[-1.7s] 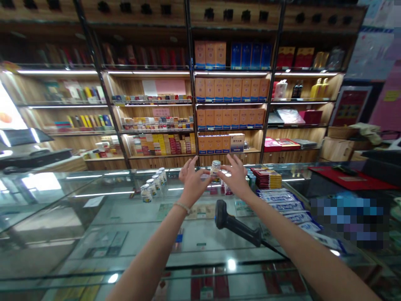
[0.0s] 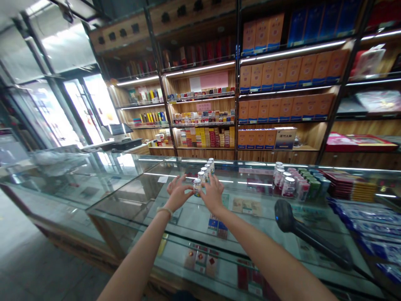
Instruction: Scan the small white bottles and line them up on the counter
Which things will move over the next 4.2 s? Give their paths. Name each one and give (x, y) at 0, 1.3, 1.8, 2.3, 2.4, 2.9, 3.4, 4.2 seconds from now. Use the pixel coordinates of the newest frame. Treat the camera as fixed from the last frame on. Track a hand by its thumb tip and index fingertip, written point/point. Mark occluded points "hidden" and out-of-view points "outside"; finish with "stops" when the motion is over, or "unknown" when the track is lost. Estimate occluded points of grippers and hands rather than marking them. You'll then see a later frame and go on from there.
right hand: (201, 190)/(201, 185) (200, 188)/(206, 178) (202, 181)/(208, 167) (226, 170)/(229, 158) (234, 169)/(237, 157) (277, 167)/(278, 156) (291, 171)/(291, 157) (292, 187)/(292, 169)

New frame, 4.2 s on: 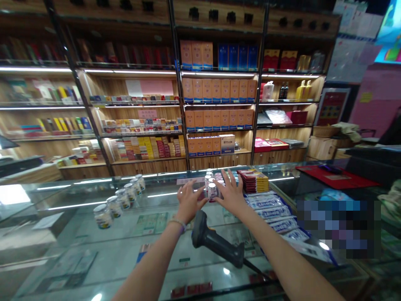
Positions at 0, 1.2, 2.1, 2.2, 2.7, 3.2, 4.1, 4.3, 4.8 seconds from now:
small white bottle with pink label: (212, 192) (209, 195) (208, 192) (208, 191) (211, 188) (209, 187) (206, 189) (205, 190) (200, 188)
left hand: (205, 199)/(205, 188) (205, 202)/(205, 200) (203, 195)/(203, 194) (203, 195)/(203, 194) (208, 199)/(207, 190) (205, 196)/(203, 193) (202, 200)/(197, 181) (198, 197)/(198, 185) (196, 196)/(194, 184)
right hand: (214, 199)/(213, 181) (212, 203)/(211, 191) (210, 196)/(212, 179) (209, 197)/(211, 183) (210, 193)/(214, 184) (214, 188)/(217, 177) (220, 190)/(215, 182) (219, 191)/(215, 183) (214, 188)/(208, 182)

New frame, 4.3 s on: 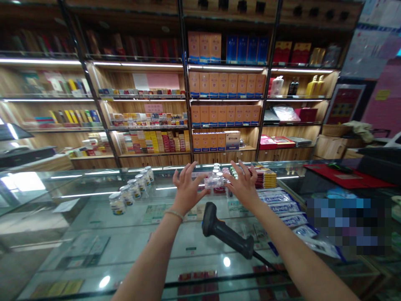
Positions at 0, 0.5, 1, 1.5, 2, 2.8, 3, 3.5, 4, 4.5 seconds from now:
small white bottle with pink label: (214, 182) (209, 180) (207, 180) (208, 180) (206, 180) (204, 178) stops
black handheld barcode scanner: (224, 232) (224, 232) (224, 232) (217, 227) (221, 221) (230, 215) (231, 215) (225, 211) (218, 220) (217, 223)
left hand: (206, 188)/(207, 177) (204, 188)/(203, 176) (205, 185)/(202, 176) (204, 186)/(202, 176) (204, 186)/(201, 176) (202, 184)/(198, 175) stops
right hand: (227, 184)/(223, 175) (223, 180)/(217, 174) (215, 207)/(218, 181) (210, 238)/(219, 219) (217, 230)/(219, 219) (222, 229)/(222, 219) (224, 227)/(224, 216) (225, 222)/(225, 210) (218, 229)/(222, 216) (212, 237)/(218, 218)

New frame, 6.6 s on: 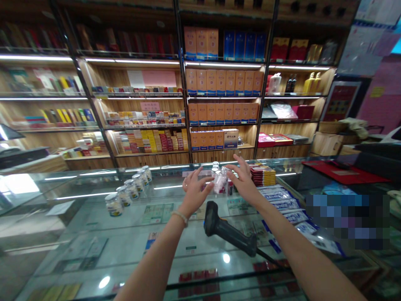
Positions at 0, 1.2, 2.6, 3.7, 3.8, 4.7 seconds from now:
small white bottle with pink label: (219, 183) (215, 178) (141, 210) (147, 193) (147, 192) (150, 179)
left hand: (213, 183)/(213, 181) (211, 185)/(210, 184) (136, 219)/(134, 217) (137, 196)/(143, 188) (137, 193)/(143, 186) (142, 181)/(149, 174)
right hand: (227, 172)/(223, 170) (220, 180)/(220, 178) (147, 213)/(148, 206) (155, 198)/(153, 184) (155, 196)/(153, 183) (156, 184)/(155, 172)

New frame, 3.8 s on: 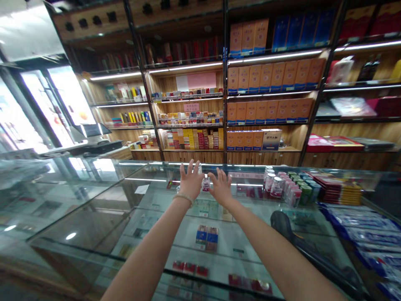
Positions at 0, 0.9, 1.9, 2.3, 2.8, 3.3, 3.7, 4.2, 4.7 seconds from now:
small white bottle with pink label: (206, 183) (204, 172) (205, 168) stops
left hand: (199, 183)/(203, 178) (199, 173)/(203, 167) (202, 172)/(203, 160) (212, 165)/(211, 153) (244, 162)/(241, 153) (265, 169)/(261, 161) (263, 180)/(261, 173) (262, 183)/(258, 176) (274, 190)/(268, 181)
right hand: (211, 188)/(209, 176) (208, 177)/(207, 166) (209, 177)/(209, 162) (223, 177)/(222, 165) (262, 177)/(260, 164) (277, 182)/(278, 169) (275, 182)/(277, 170) (277, 177)/(279, 177) (282, 176)/(281, 174)

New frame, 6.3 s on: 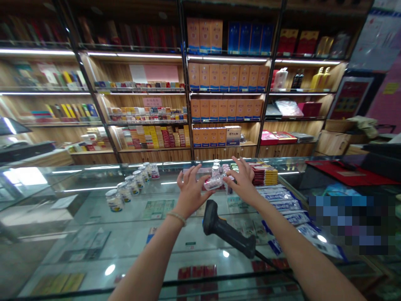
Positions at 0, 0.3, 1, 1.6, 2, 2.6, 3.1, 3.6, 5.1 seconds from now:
small white bottle with pink label: (214, 183) (215, 182) (209, 179) (208, 179) (207, 180) (205, 178) stops
black handheld barcode scanner: (225, 231) (225, 231) (225, 231) (220, 221) (220, 218) (233, 203) (233, 202) (223, 209) (219, 216)
left hand: (213, 191)/(210, 178) (212, 188)/(208, 177) (206, 186)/(203, 177) (205, 187)/(201, 177) (205, 187)/(201, 177) (204, 185)/(200, 175) stops
right hand: (224, 177)/(225, 177) (226, 174)/(226, 179) (216, 190)/(221, 175) (211, 236)/(222, 215) (218, 230)/(220, 217) (222, 220)/(224, 211) (222, 221)/(224, 211) (223, 222)/(225, 213) (210, 223)/(220, 208)

